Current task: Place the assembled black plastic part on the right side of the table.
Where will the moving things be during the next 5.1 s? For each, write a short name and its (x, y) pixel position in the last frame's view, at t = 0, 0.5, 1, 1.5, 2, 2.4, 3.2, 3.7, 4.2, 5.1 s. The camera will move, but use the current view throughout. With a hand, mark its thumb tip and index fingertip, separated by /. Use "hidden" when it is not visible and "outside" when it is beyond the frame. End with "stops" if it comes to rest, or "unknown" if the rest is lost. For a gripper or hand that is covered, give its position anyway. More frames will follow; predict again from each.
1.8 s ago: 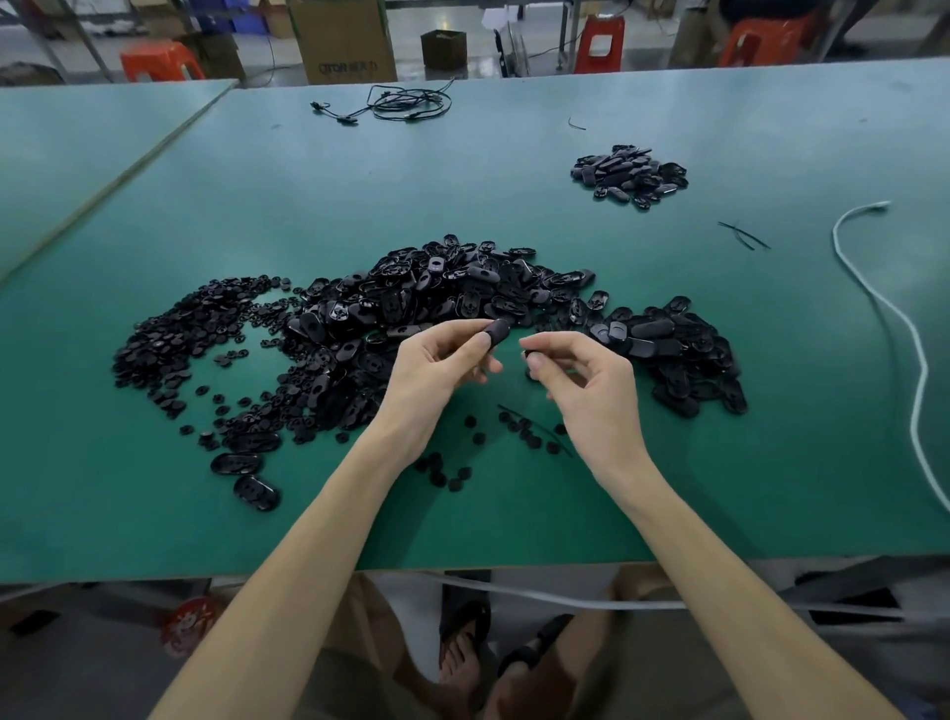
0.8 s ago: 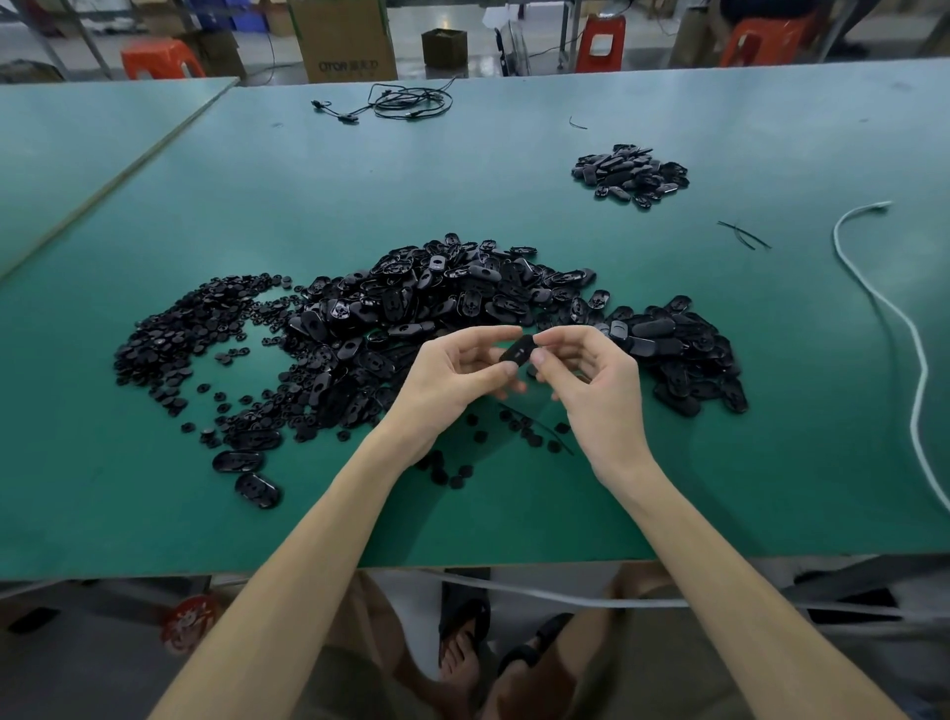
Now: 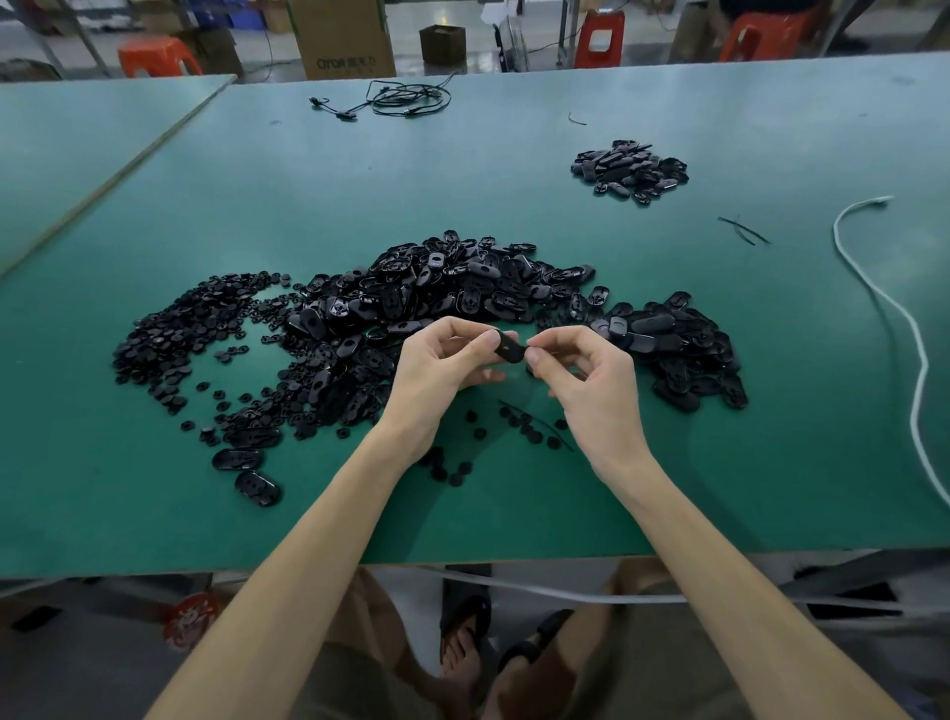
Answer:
left hand: (493, 340)/(496, 343) (512, 351)/(510, 345) (514, 354)/(517, 340) (515, 357)/(517, 342) (518, 365)/(516, 352) (515, 368)/(514, 355) (514, 368)/(517, 364) (507, 373)/(509, 368) (513, 364)/(522, 357) (508, 361)/(515, 354)

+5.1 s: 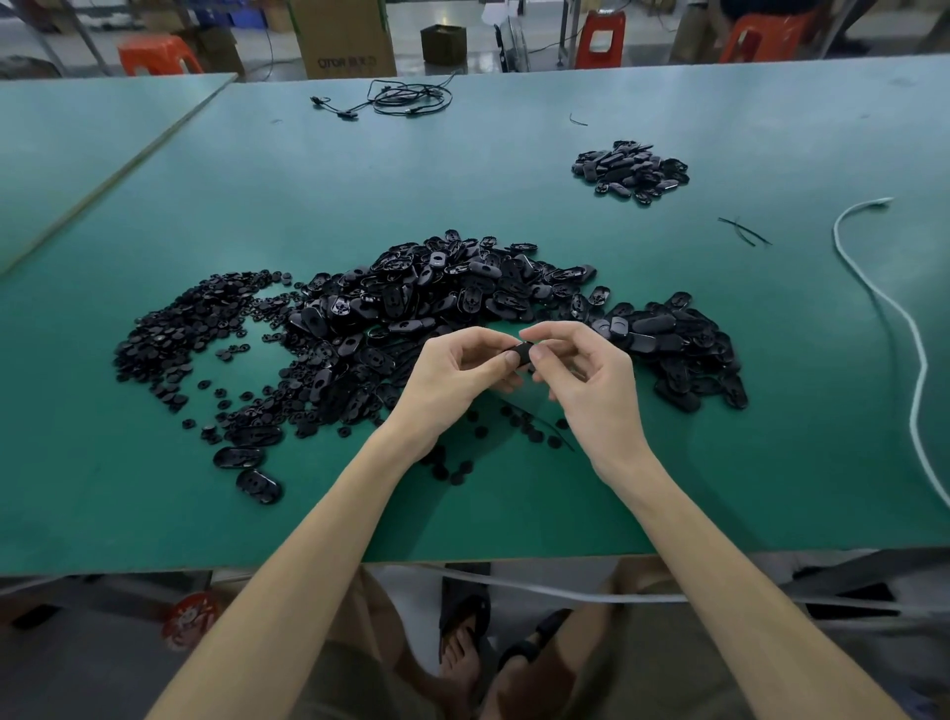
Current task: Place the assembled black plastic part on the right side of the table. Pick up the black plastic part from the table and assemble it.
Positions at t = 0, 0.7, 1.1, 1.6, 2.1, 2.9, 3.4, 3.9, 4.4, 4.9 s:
black oval plastic shell: (522, 353) (613, 357) (613, 372) (613, 372) (613, 372) (613, 372) hidden hidden hidden hidden
black oval plastic shell: hidden hidden (448, 337) (445, 339) (449, 332) (437, 316) (503, 338) (512, 344) (503, 346) (513, 353)
small black round button: (473, 415) (473, 415) (473, 415) (475, 418) (487, 385) (496, 372) (523, 351) (530, 349) (522, 352) hidden
left hand: (510, 360)/(516, 353) (425, 341)/(438, 305) (433, 338)/(430, 320) (433, 342)/(429, 331) (435, 342)/(429, 329) (442, 322)/(441, 312) (490, 347)/(502, 322) (499, 354)/(503, 339) (492, 341)/(490, 330) (505, 352)/(502, 347)
right hand: (534, 351)/(525, 338) (596, 346)/(634, 292) (488, 389)/(485, 368) (476, 416)/(480, 415) (490, 388)/(495, 390) (505, 382)/(490, 370) (525, 359)/(526, 350) (530, 354)/(534, 344) (523, 360)/(524, 352) (527, 360)/(532, 356)

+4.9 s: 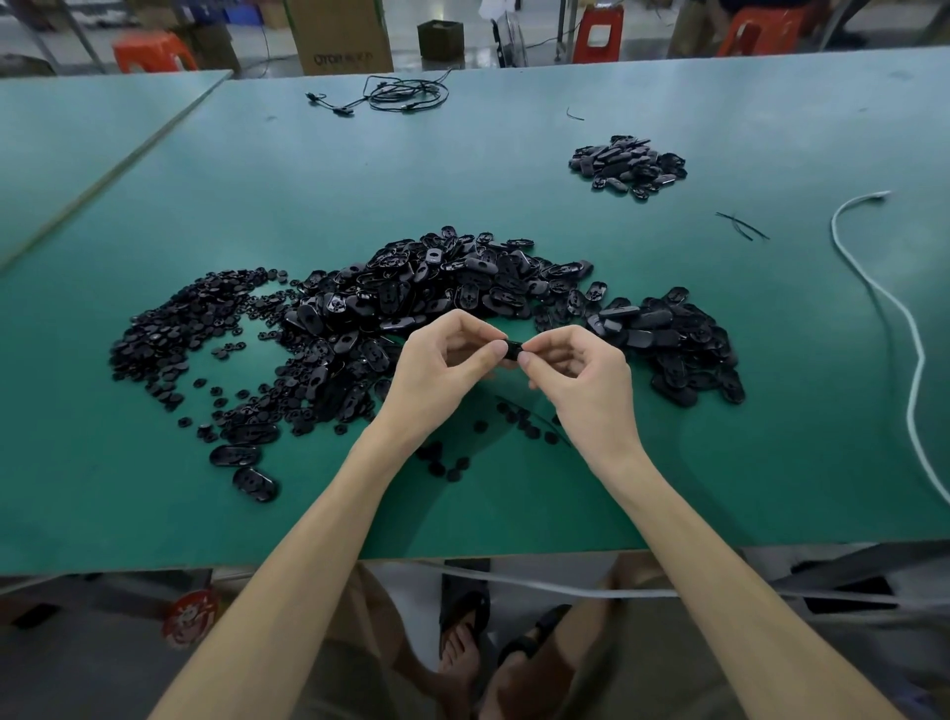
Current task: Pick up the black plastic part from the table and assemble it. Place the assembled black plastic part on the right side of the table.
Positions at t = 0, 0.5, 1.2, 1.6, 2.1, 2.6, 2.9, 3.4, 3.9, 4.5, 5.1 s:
black oval plastic shell: (509, 350) (511, 350) (520, 357) (513, 356) (506, 358) (498, 362) (507, 355) (518, 346) (602, 351) stops
black oval plastic shell: hidden hidden hidden hidden hidden hidden hidden hidden (470, 353) (472, 347) (472, 325)
left hand: (500, 349)/(497, 344) (501, 355)/(498, 346) (499, 360)/(513, 345) (501, 364)/(506, 350) (503, 367)/(506, 354) (496, 373)/(504, 361) (503, 364)/(507, 351) (496, 347)/(496, 323) (451, 348)/(461, 327) (465, 340)/(467, 339) (457, 318)/(464, 323)
right hand: (522, 357)/(527, 353) (522, 358)/(525, 355) (513, 361)/(529, 343) (517, 365)/(520, 353) (519, 367)/(520, 356) (511, 373)/(514, 365) (521, 364)/(523, 349) (538, 352)/(528, 340) (582, 344)/(630, 292) (582, 342)/(633, 286) (464, 433)/(487, 420)

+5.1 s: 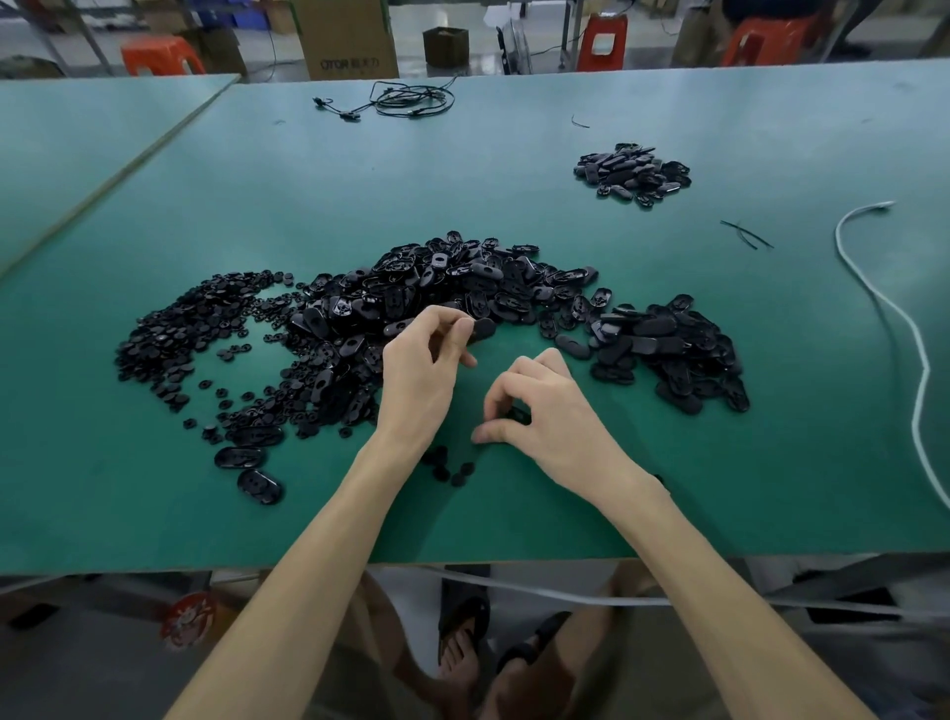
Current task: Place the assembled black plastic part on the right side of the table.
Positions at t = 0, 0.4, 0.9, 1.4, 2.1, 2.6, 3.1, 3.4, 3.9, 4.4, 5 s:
black oval plastic shell: (478, 330) (500, 341) (507, 342) (501, 346) (512, 354) (516, 356) (522, 352) (513, 358) stops
small black round button: (482, 428) (517, 358) (523, 354) (519, 355) hidden hidden hidden hidden hidden hidden hidden
left hand: (463, 322)/(470, 328) (481, 346)/(498, 328) (493, 357)/(496, 341) (510, 359)/(501, 330) (515, 370)/(506, 345) (516, 371)/(509, 347) (515, 365)/(519, 338) (514, 369)/(520, 353) (506, 374)/(511, 359) (511, 369)/(512, 353) (509, 366)/(505, 356)
right hand: (468, 437)/(492, 425) (512, 370)/(514, 356) (524, 362)/(527, 354) (522, 362)/(527, 353) (524, 363)/(527, 359) (524, 363)/(534, 357) (523, 360)/(537, 348) (522, 361)/(533, 357) (519, 363)/(521, 360) (524, 362)/(526, 359) (528, 368)/(521, 353)

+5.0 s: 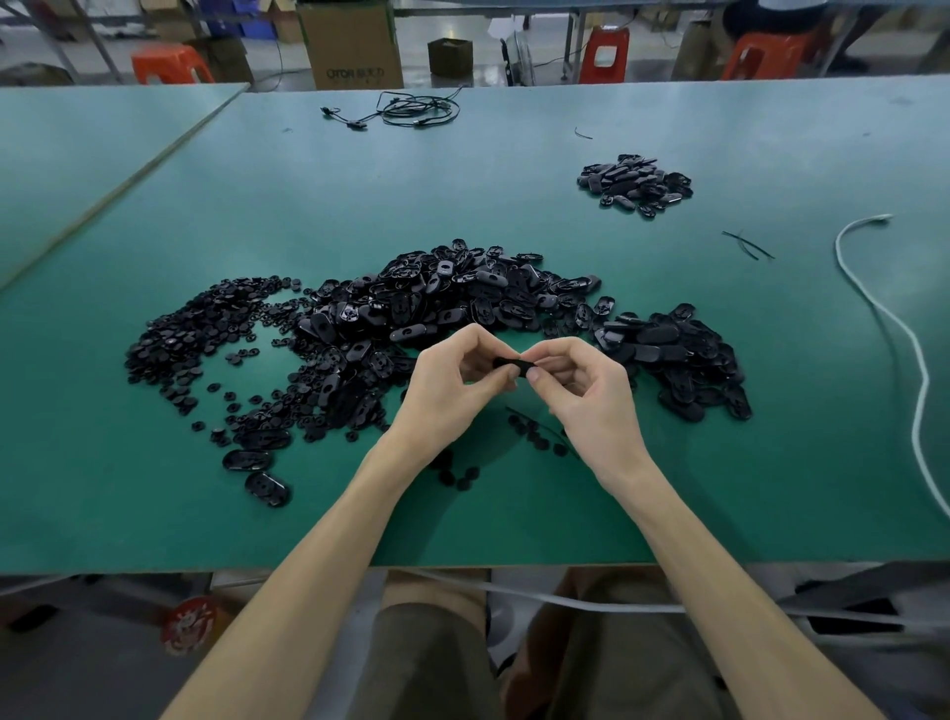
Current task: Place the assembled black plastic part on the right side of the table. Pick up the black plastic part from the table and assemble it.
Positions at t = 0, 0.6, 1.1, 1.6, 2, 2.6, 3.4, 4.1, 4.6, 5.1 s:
black oval plastic shell: (512, 365) (503, 362) (504, 363) (567, 340) (635, 354) (635, 354) hidden hidden hidden hidden
black oval plastic shell: hidden hidden hidden hidden hidden (456, 335) (455, 319) (486, 324) (436, 297) (464, 315)
left hand: (513, 372)/(509, 363) (506, 371)/(507, 359) (503, 374)/(510, 360) (469, 331)/(473, 303) (440, 348)/(453, 311) (455, 337)/(468, 327) (453, 318)/(461, 292) (480, 333)/(489, 300) (437, 313)/(442, 289) (467, 329)/(471, 309)
right hand: (532, 375)/(525, 360) (527, 374)/(508, 373) (530, 374)/(509, 370) (573, 356)/(564, 324) (610, 363)/(651, 317) (497, 403)/(500, 386) (464, 438)/(462, 414) (482, 421)/(498, 416) (468, 422)/(476, 375) (501, 404)/(503, 408)

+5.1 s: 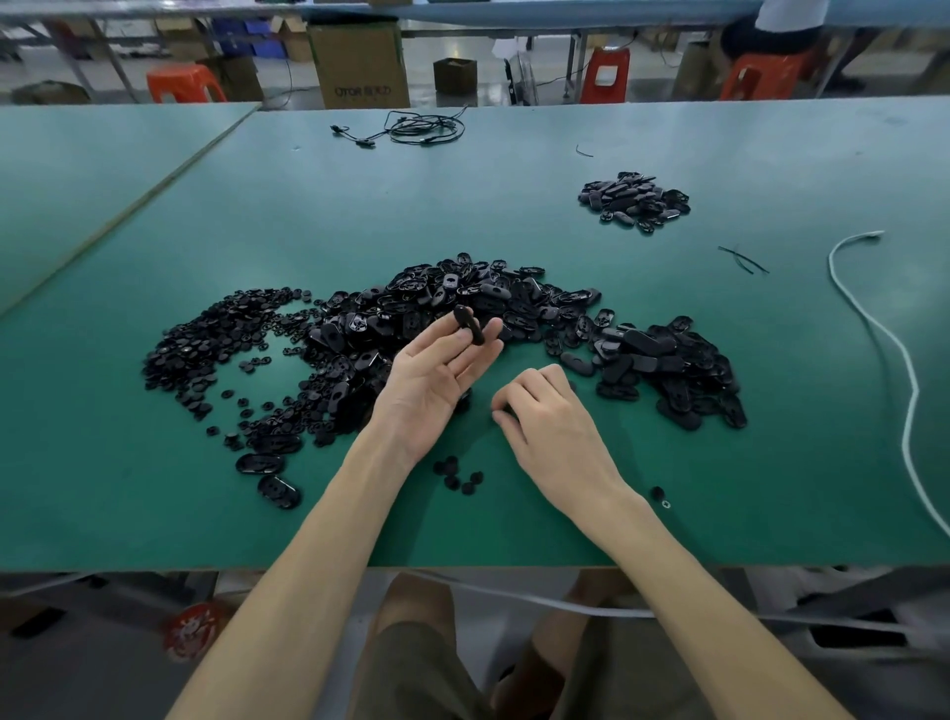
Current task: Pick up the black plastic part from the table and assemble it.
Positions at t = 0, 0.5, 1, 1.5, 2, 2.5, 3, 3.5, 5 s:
black oval plastic shell: (469, 325) (496, 331) (506, 347) (516, 358) stops
small black round button: (496, 411) (496, 417) (522, 376) (531, 373) (526, 377) (535, 379) (542, 371) (543, 369) hidden
left hand: (472, 338)/(476, 319) (486, 346)/(492, 316) (504, 364)/(509, 338) (511, 376)/(517, 348) (516, 371)/(521, 345) (517, 375)/(522, 350) (518, 375)/(524, 350) (521, 381)/(526, 358) (509, 370)/(516, 354)
right hand: (504, 411)/(506, 414) (501, 414)/(511, 414) (523, 385)/(519, 372) (540, 375)/(544, 370) (527, 380)/(533, 371) (527, 389)/(529, 373) (537, 381)/(537, 362) (544, 374)/(548, 366) (539, 378)/(529, 357)

